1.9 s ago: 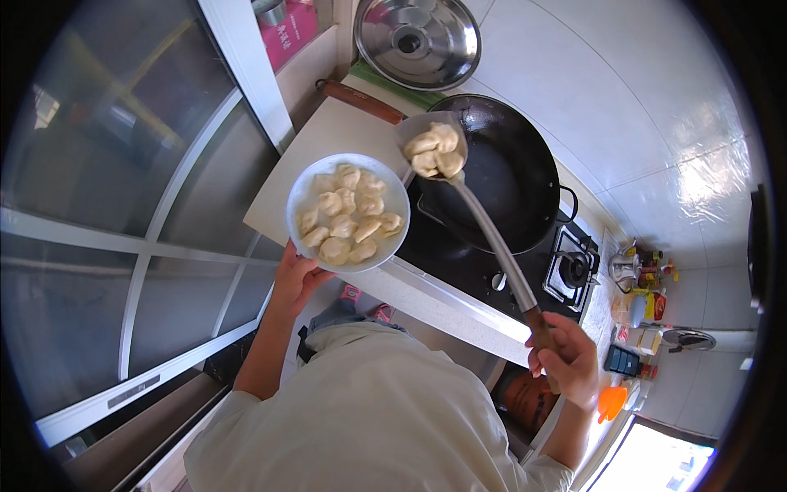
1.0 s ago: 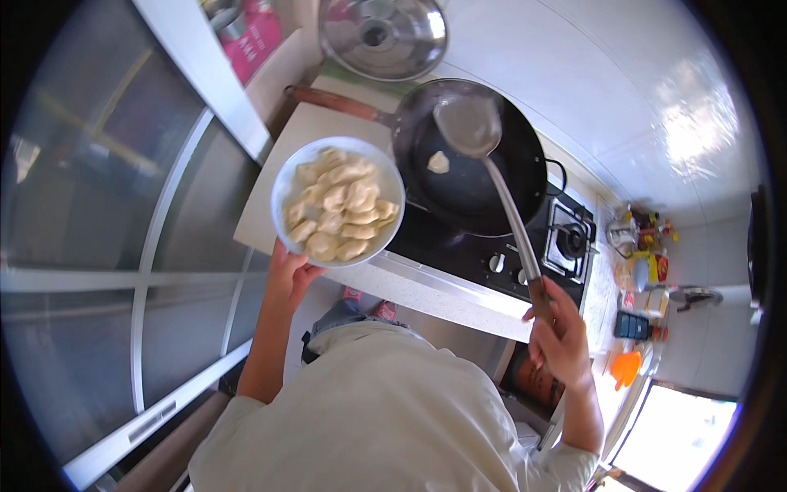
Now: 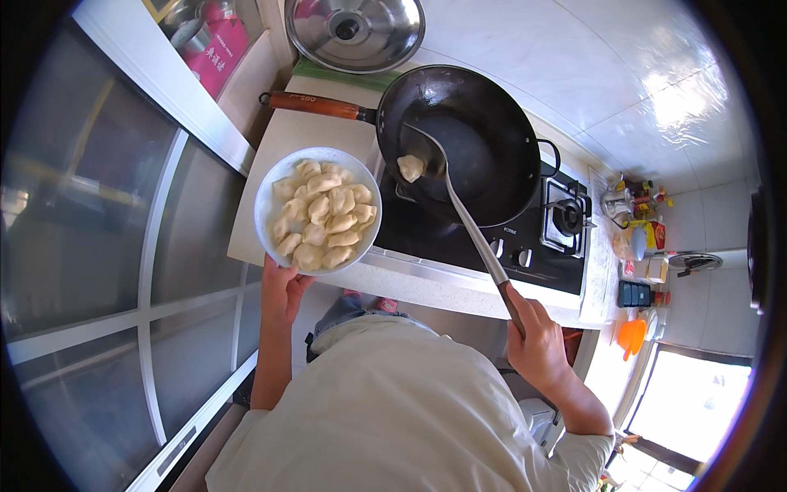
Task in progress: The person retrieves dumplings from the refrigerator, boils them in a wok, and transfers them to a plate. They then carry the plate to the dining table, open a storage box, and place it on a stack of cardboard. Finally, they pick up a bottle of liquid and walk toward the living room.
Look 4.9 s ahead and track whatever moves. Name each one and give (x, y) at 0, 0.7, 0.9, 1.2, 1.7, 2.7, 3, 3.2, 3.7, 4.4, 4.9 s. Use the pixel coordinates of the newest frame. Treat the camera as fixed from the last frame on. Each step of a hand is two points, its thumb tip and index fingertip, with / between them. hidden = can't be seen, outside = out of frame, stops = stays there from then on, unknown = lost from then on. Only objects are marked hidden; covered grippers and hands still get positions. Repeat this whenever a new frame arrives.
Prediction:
white plate of dumplings: (317, 210) (312, 213) (309, 210) (305, 216) (297, 343) (244, 488) (205, 479) (181, 465) (108, 431) (76, 406) (83, 416)
metal spatula with wooden handle: (467, 221) (447, 232) (430, 243) (496, 191) (489, 187) outside hidden hidden hidden hidden hidden
single boiled dumpling: (411, 167) (372, 162) (349, 191) (342, 213) (337, 269) (264, 397) (237, 399) (217, 391) (153, 379) (102, 364) (102, 392)
frosted glass sliding door: (144, 315) (144, 315) (144, 315) (144, 315) (144, 315) (144, 315) (122, 289) (145, 268) hidden hidden hidden
left hand: (295, 269)/(287, 232) (294, 263)/(282, 229) (293, 259)/(282, 224) (288, 270)/(277, 229) (301, 374)/(279, 334) (278, 479)/(261, 469) (239, 476)/(225, 464) (213, 466)/(202, 452) (137, 440)/(136, 428) (92, 406)/(94, 404) (95, 415)/(98, 414)
right hand: (517, 326)/(514, 287) (521, 371)/(525, 328) (513, 370)/(511, 341) (541, 299)/(544, 270) (552, 230)/(539, 213) (194, 383)/(190, 379) (205, 331)/(199, 322) (217, 321)/(217, 312) (96, 343)/(101, 339) (63, 331)/(67, 330) (67, 367)/(71, 368)

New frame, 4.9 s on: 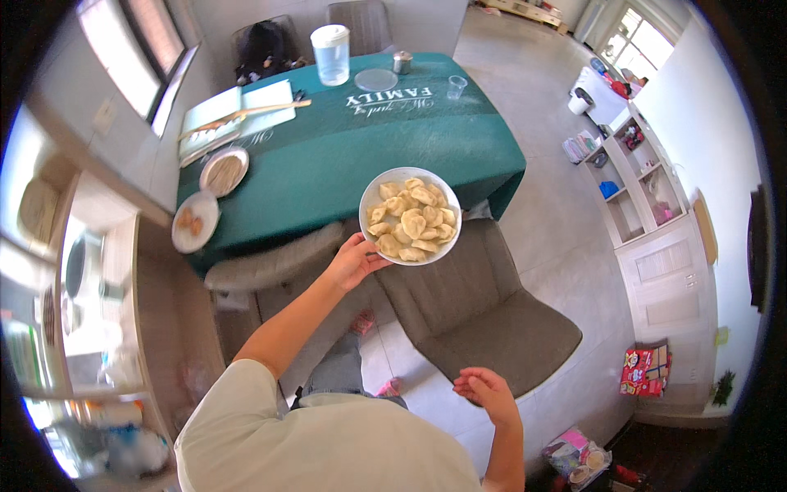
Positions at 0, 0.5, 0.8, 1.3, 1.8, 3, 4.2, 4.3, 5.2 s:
white plate of dumplings: (411, 216) (430, 147) (430, 138) (413, 133) stops
single boiled dumpling: (413, 223) (432, 159) (434, 149) hidden hidden hidden hidden hidden hidden
flattened mint-green cake box: (234, 121) (234, 121) (234, 121) (234, 121) (234, 121) (230, 122) (239, 156) (263, 180) (554, 422)
gold paper crown: (234, 117) (234, 117) (234, 117) (234, 117) (234, 117) (231, 120) (220, 177) (237, 203) (557, 434)
left hand: (377, 245)/(377, 235) (409, 169)/(408, 166) (412, 159)/(410, 156) (348, 229)/(354, 227) (204, 248)/(208, 241) (209, 133)/(216, 138) (178, 194)/(187, 185) (178, 207)/(191, 198) (548, 426)/(553, 411)
right hand: (472, 380)/(463, 374) (478, 343)/(470, 339) (485, 337)/(478, 334) (454, 302)/(447, 302) (363, 212)/(360, 210) (299, 220)/(299, 220) (238, 204)/(233, 178) (247, 234)/(246, 207) (537, 482)/(551, 476)

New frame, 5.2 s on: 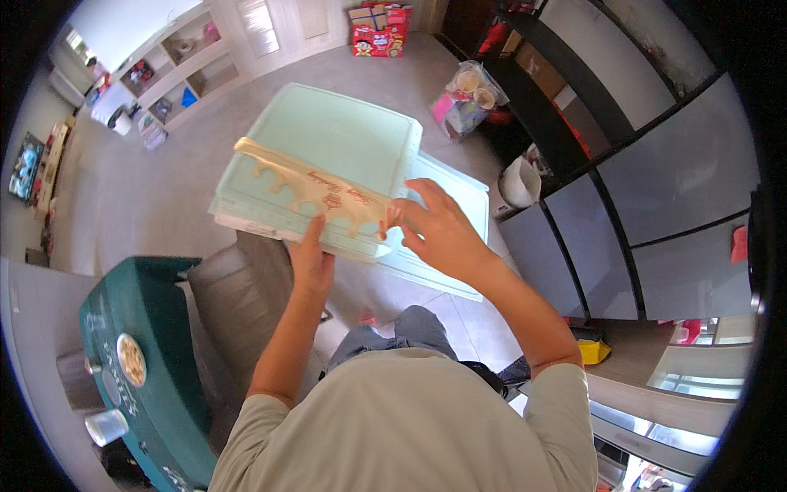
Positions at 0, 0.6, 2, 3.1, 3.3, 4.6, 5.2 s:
flattened mint-green cake box: (344, 182) (396, 81) (335, 13) (333, 2) outside outside outside
gold paper crown: (338, 197) (396, 94) outside outside outside (397, 29) hidden
left hand: (320, 219)/(310, 205) (385, 105)/(377, 105) (320, 16)/(317, 21) (327, 4)/(324, 6) outside outside outside
right hand: (408, 231)/(396, 210) (409, 127)/(407, 100) outside outside outside (402, 36)/(405, 34) outside

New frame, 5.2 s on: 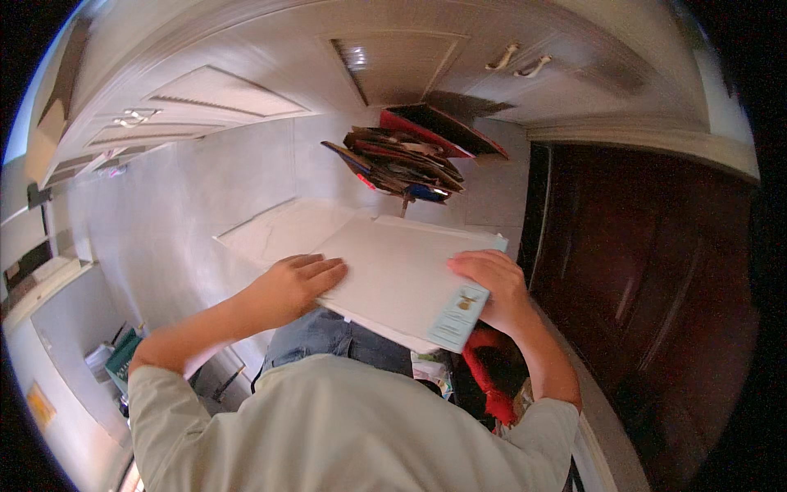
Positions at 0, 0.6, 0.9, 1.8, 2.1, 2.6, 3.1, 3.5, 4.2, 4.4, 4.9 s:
flattened mint-green cake box: (381, 271) (519, 212) (518, 149) (547, 209) (569, 249) (529, 257) (410, 261) (429, 255) (539, 183) (568, 155) (538, 123)
flat red cardboard box: (440, 130) (440, 130) (440, 130) (440, 130) (440, 130) (440, 130) (440, 130) (440, 130) (440, 130) (419, 120) (406, 114)
left hand: (315, 297)/(344, 267) (381, 274)/(405, 246) (375, 196)/(387, 153) (519, 270)/(523, 260) (502, 307)/(506, 307) (403, 202)/(416, 164) (373, 160)/(381, 142) (383, 155)/(396, 139) (394, 146)/(395, 129) (415, 141)/(406, 122) (406, 123)/(405, 113)
right hand: (460, 295)/(456, 254) (602, 327)/(662, 279) (615, 286)/(613, 221) (530, 293)/(515, 268) (545, 322)/(547, 308) (489, 303)/(502, 288) (476, 240)/(466, 230) (485, 229)/(477, 212) (541, 197)/(541, 186) (552, 185)/(556, 175) (526, 156)/(535, 146)

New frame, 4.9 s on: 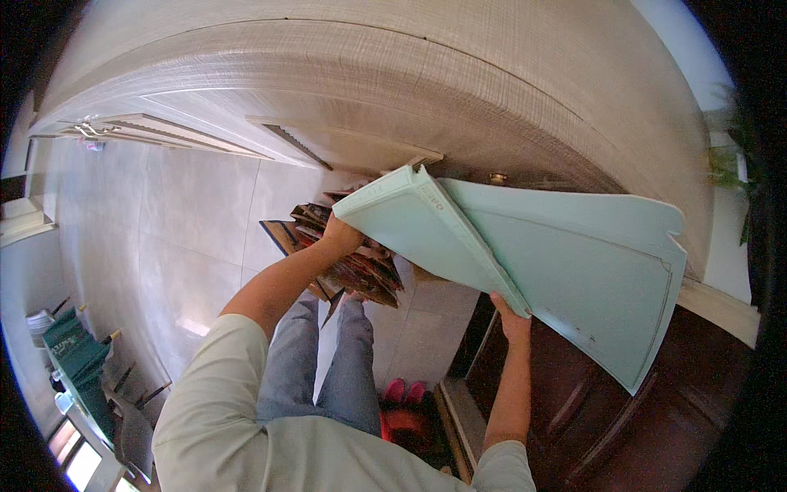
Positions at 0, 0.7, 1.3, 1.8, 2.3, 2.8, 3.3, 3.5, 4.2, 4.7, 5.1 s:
flattened mint-green cake box: (516, 258) (502, 280) (408, 300) (417, 263) (391, 256) (401, 231) (413, 225) stops
red carton stuffed with flattened cardboard: (338, 258) (338, 258) (338, 258) (338, 258) (338, 258) (338, 258) (338, 258) (338, 258) (334, 241) (348, 245) (351, 255)
flat red cardboard box: (370, 211) (353, 197) (425, 233) (419, 231) (424, 234) (399, 223) (395, 228) (393, 229) (398, 214) stops
left hand: (367, 223)/(369, 209) (346, 225)/(350, 210) (332, 232)/(347, 194) (334, 223)/(344, 196) (354, 217)/(358, 202) (338, 213)/(343, 195) (284, 329)/(287, 326) (299, 330)/(294, 317) (367, 257)/(360, 236) (336, 255)/(331, 259) (346, 277)/(346, 280)
right hand: (490, 297)/(504, 282) (478, 300)/(485, 294) (456, 287)/(457, 278) (451, 272)/(447, 266) (450, 257)/(440, 253) (441, 271)/(458, 250) (461, 261)/(478, 247) (442, 269)/(456, 256) (360, 278)/(371, 250) (356, 277)/(359, 265) (355, 287)/(356, 271)

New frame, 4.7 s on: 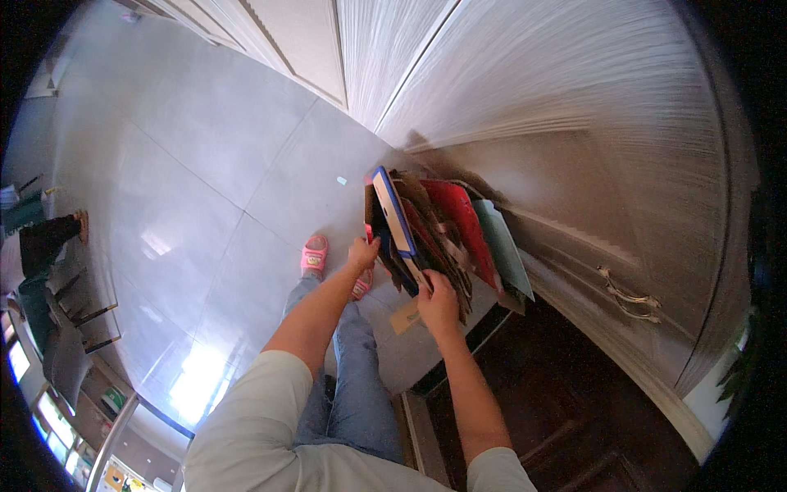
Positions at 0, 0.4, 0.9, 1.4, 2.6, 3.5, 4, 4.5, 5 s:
red carton stuffed with flattened cardboard: (412, 240) (404, 250) (381, 244) (371, 240) (359, 233) stops
small pale paper scrap: (342, 180) (342, 180) (342, 180) (342, 180) (284, 209) hidden hidden hidden hidden
left hand: (378, 239)/(367, 240) (379, 267)/(374, 268) (314, 277)/(314, 268) (220, 275)/(223, 269) (217, 261)/(217, 254) (178, 391)/(183, 382) (64, 283)/(69, 279) (64, 194)/(68, 194) unknown
right hand: (422, 283)/(427, 271) (414, 293)/(420, 276) (401, 291)/(410, 266) (389, 290)/(400, 253) (293, 213)/(294, 210) (296, 327)/(302, 320) (140, 164)/(158, 160) unknown

